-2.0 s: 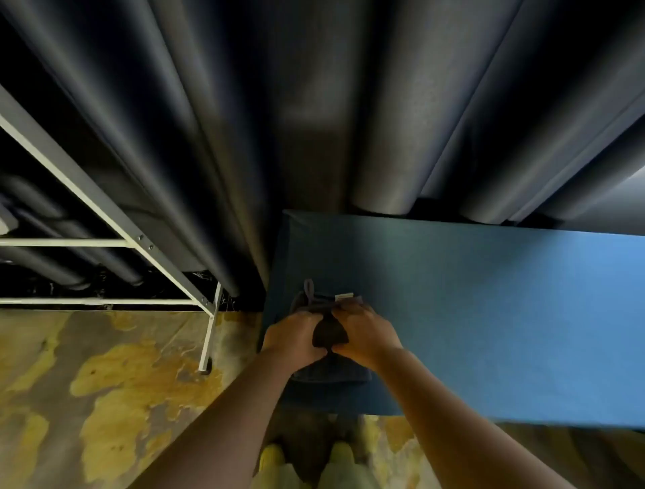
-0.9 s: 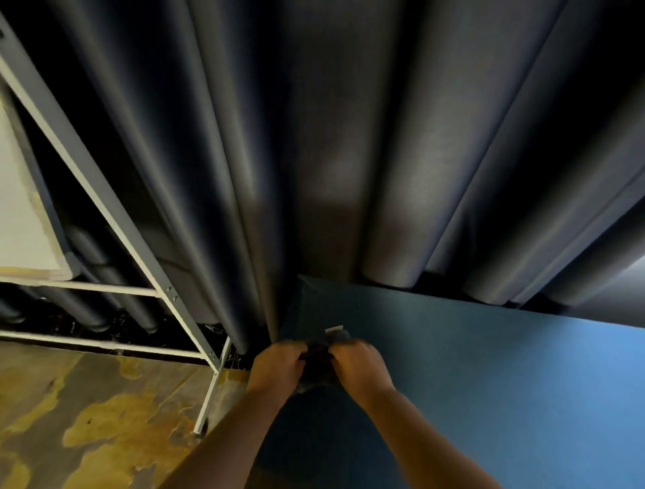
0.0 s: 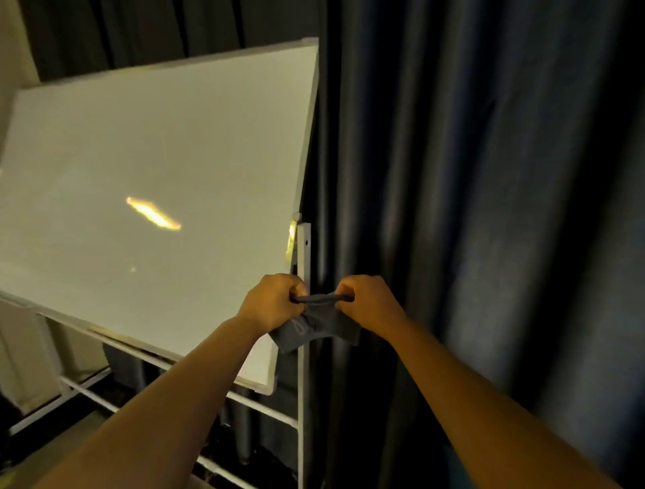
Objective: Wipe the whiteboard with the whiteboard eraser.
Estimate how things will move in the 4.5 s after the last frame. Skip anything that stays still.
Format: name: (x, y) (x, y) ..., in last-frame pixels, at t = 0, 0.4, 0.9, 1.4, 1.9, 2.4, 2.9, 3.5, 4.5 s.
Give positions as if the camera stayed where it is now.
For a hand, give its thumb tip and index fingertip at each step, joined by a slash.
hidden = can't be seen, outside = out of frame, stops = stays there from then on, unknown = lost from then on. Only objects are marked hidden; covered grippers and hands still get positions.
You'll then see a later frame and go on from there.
folded gray wiping cloth: (319, 317) (246, 279) (268, 193) (294, 101) (306, 111) (306, 115) (303, 133) (283, 179) (284, 186)
left hand: (301, 306)/(305, 302) (229, 267)/(234, 266) (256, 180)/(259, 177) (285, 94)/(289, 88) (299, 114)/(302, 99) (283, 127)/(280, 96) (280, 143)/(277, 113) (268, 170)/(265, 145) (266, 175)/(263, 152)
right hand: (335, 302)/(334, 299) (261, 261)/(265, 261) (285, 176)/(284, 176) (304, 87)/(305, 85) (311, 108)/(314, 106) (293, 104)/(322, 82) (298, 127)/(321, 105) (281, 177)/(296, 155) (281, 182)/(298, 163)

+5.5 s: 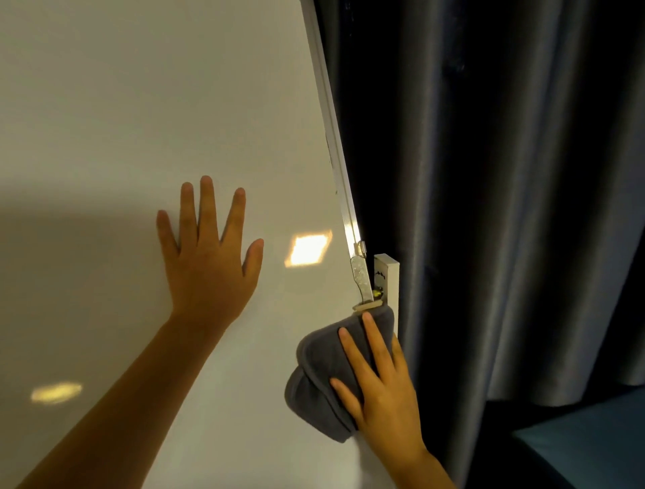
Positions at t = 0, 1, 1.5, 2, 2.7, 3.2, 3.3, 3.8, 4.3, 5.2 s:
folded gray wiping cloth: (345, 369) (344, 365) (366, 479) (361, 447) outside outside outside outside outside outside
left hand: (260, 237)/(233, 188) (285, 327)/(261, 281) (295, 393)/(266, 346) (298, 449)/(271, 394) (298, 482)/(273, 429) outside/(272, 473) outside/(274, 474) outside/(269, 477) outside outside
right hand: (335, 365)/(346, 323) (330, 365)/(348, 318) (352, 475)/(368, 421) (346, 444)/(365, 391) outside/(376, 440) outside outside outside outside outside

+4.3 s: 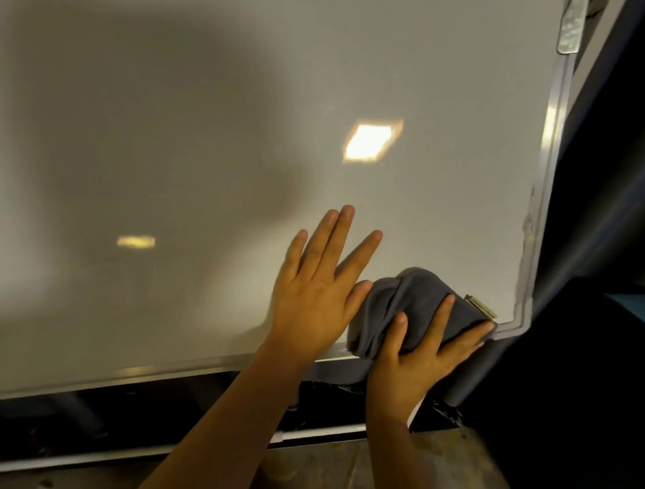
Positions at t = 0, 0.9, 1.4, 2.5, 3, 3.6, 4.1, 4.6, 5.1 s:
folded gray wiping cloth: (418, 318) (234, 328) (231, 329) (178, 331) (45, 343) outside outside outside outside
left hand: (371, 278)/(368, 225) (163, 275)/(134, 214) (121, 284)/(92, 219) (67, 292)/(35, 231) outside outside outside outside outside
right hand: (404, 310)/(447, 293) (219, 323)/(274, 306) (218, 326)/(270, 310) (156, 331)/(222, 313) (27, 339)/(94, 326) outside/(28, 338) outside outside outside

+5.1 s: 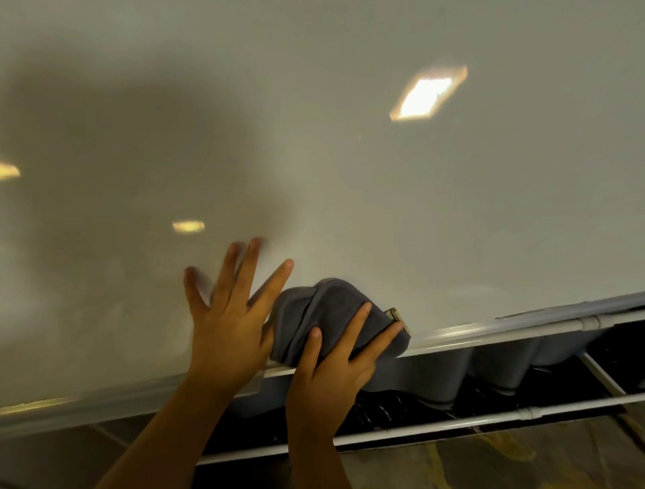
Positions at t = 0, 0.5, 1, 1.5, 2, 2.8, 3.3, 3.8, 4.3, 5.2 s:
folded gray wiping cloth: (337, 328) (360, 321) (271, 333) (249, 336) (229, 339) (156, 352) (166, 349) (94, 362) (100, 354) (58, 367)
left hand: (288, 308)/(280, 256) (260, 312)/(243, 258) (216, 313)/(207, 264) (164, 312)/(154, 270) (121, 318)/(115, 274) (76, 335)/(69, 291) (65, 339)/(29, 286) (32, 345)/(0, 294) (18, 339)/outside (28, 360)/(14, 321)
right hand: (316, 324)/(365, 302) (344, 319)/(395, 301) (251, 328)/(307, 309) (222, 339)/(267, 307) (193, 346)/(232, 308) (127, 366)/(167, 319) (129, 363)/(176, 316) (58, 373)/(107, 326) (68, 367)/(109, 315) (93, 343)/(122, 308)

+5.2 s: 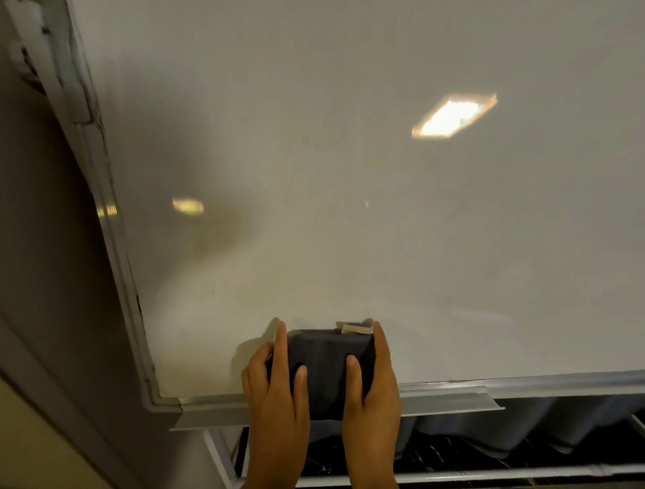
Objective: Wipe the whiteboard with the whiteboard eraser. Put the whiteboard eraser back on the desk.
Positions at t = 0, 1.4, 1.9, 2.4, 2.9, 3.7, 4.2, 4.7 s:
folded gray wiping cloth: (328, 371) hidden hidden hidden hidden outside outside outside

